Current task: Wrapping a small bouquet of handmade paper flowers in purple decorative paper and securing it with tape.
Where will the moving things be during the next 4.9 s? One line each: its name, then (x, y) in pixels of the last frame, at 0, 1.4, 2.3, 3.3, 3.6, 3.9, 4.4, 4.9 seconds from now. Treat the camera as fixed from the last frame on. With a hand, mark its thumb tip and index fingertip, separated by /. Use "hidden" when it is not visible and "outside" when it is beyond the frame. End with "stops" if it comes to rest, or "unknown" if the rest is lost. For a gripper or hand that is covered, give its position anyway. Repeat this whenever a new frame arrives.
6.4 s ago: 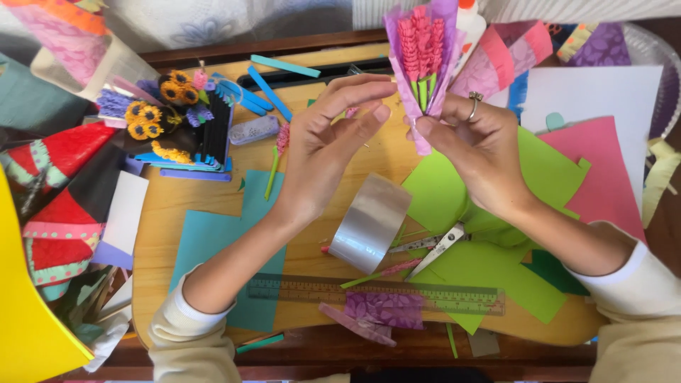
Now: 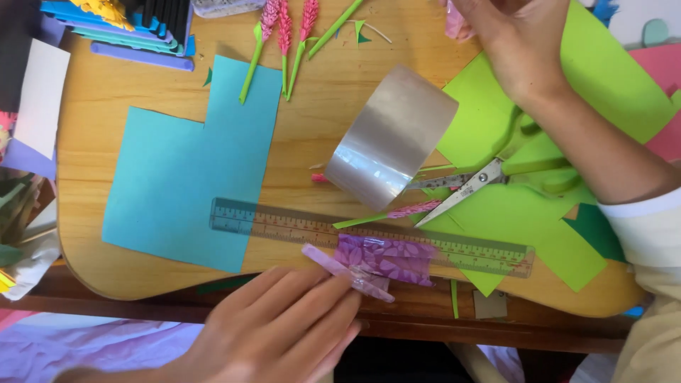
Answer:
pink paper flower bouquet in lilac wrap: (459, 17) outside outside (454, 24) (454, 21) (458, 13) outside outside
purple floral patterned paper: (385, 259) (385, 259) (385, 259) (385, 259) (381, 257) (396, 253) outside outside
folded light pink paper strip: (347, 272) (345, 276) (345, 276) (344, 278) (374, 282) (389, 301) (349, 5) (400, 13)
pink paper flower with green stem: (387, 215) (217, 52) (205, 58) stops
left hand: (354, 333)/(353, 307) (251, 57)/(245, 28) outside (358, 306)/(364, 293) (355, 279)/(356, 278) (367, 293)/(366, 283) outside (422, 41)/(428, 4)
right hand: outside/(452, 23) outside/(465, 2) outside (467, 4)/(446, 23) outside/(448, 25) outside/(453, 22) outside outside

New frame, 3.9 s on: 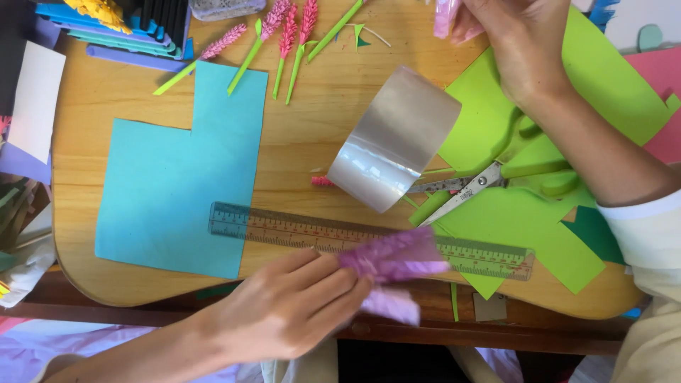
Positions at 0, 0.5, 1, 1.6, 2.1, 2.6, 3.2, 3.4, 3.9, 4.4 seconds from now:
pink paper flower bouquet in lilac wrap: (452, 17) outside outside outside outside outside outside outside outside outside
purple floral patterned paper: (392, 255) outside outside outside outside outside outside outside outside outside
folded light pink paper strip: (385, 304) (343, 9) (394, 17) (383, 21) outside outside outside (142, 95) (131, 135) (131, 135)
left hand: (364, 296)/(362, 286) (373, 1)/outside (417, 44)/(422, 8) (416, 36)/(408, 24) outside outside (141, 25)/(107, 1) (96, 117)/(129, 100) (105, 91)/(103, 74) outside
right hand: outside/(447, 26) outside/(461, 3) outside outside outside outside outside outside outside outside

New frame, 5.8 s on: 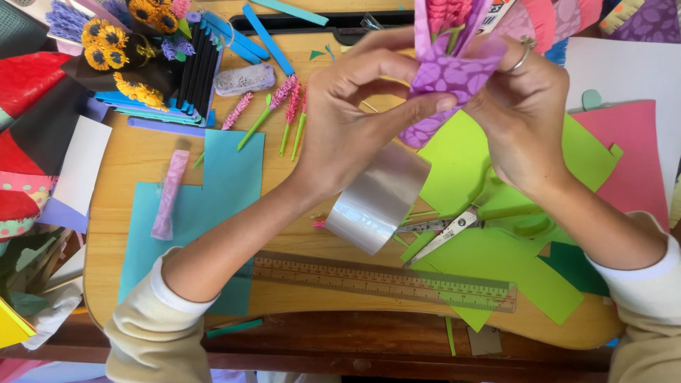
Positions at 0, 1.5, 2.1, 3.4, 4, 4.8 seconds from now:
pink paper flower bouquet in lilac wrap: (449, 34) (443, 31) (455, 25) (440, 30) (441, 36) (428, 40)
purple floral patterned paper: (447, 87) (418, 71) (443, 69) (437, 79) (454, 73) (459, 77)
left hand: (450, 103)/(439, 86) (433, 74)/(452, 63) (454, 93)/(461, 83) (428, 70)/(429, 35) (445, 88)/(442, 47) (446, 97)/(450, 54)
right hand: (452, 78)/(458, 69) (452, 86)/(458, 68) (470, 69)/(481, 80) (464, 70)/(488, 67) (435, 95)/(472, 68) (438, 86)/(468, 80)

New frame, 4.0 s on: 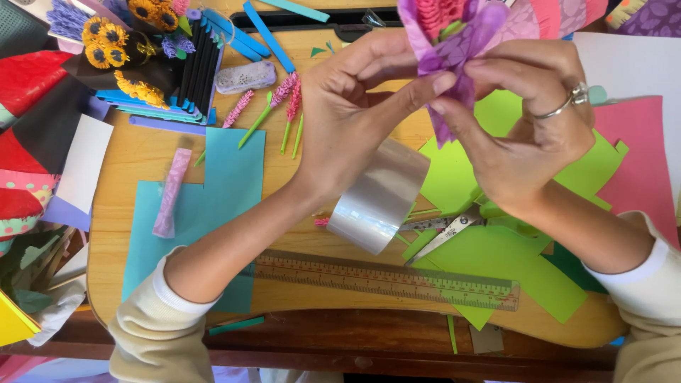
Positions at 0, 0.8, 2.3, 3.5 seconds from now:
pink paper flower bouquet in lilac wrap: (443, 32) (429, 35) (433, 23) (427, 24)
purple floral patterned paper: (455, 69) (460, 73) (450, 69) (440, 60)
left hand: (446, 85)/(443, 43) (447, 94)/(452, 50) (420, 57)/(432, 32) (427, 74)/(425, 34)
right hand: (436, 92)/(474, 64) (440, 83)/(470, 76) (441, 82)/(495, 30) (454, 68)/(462, 67)

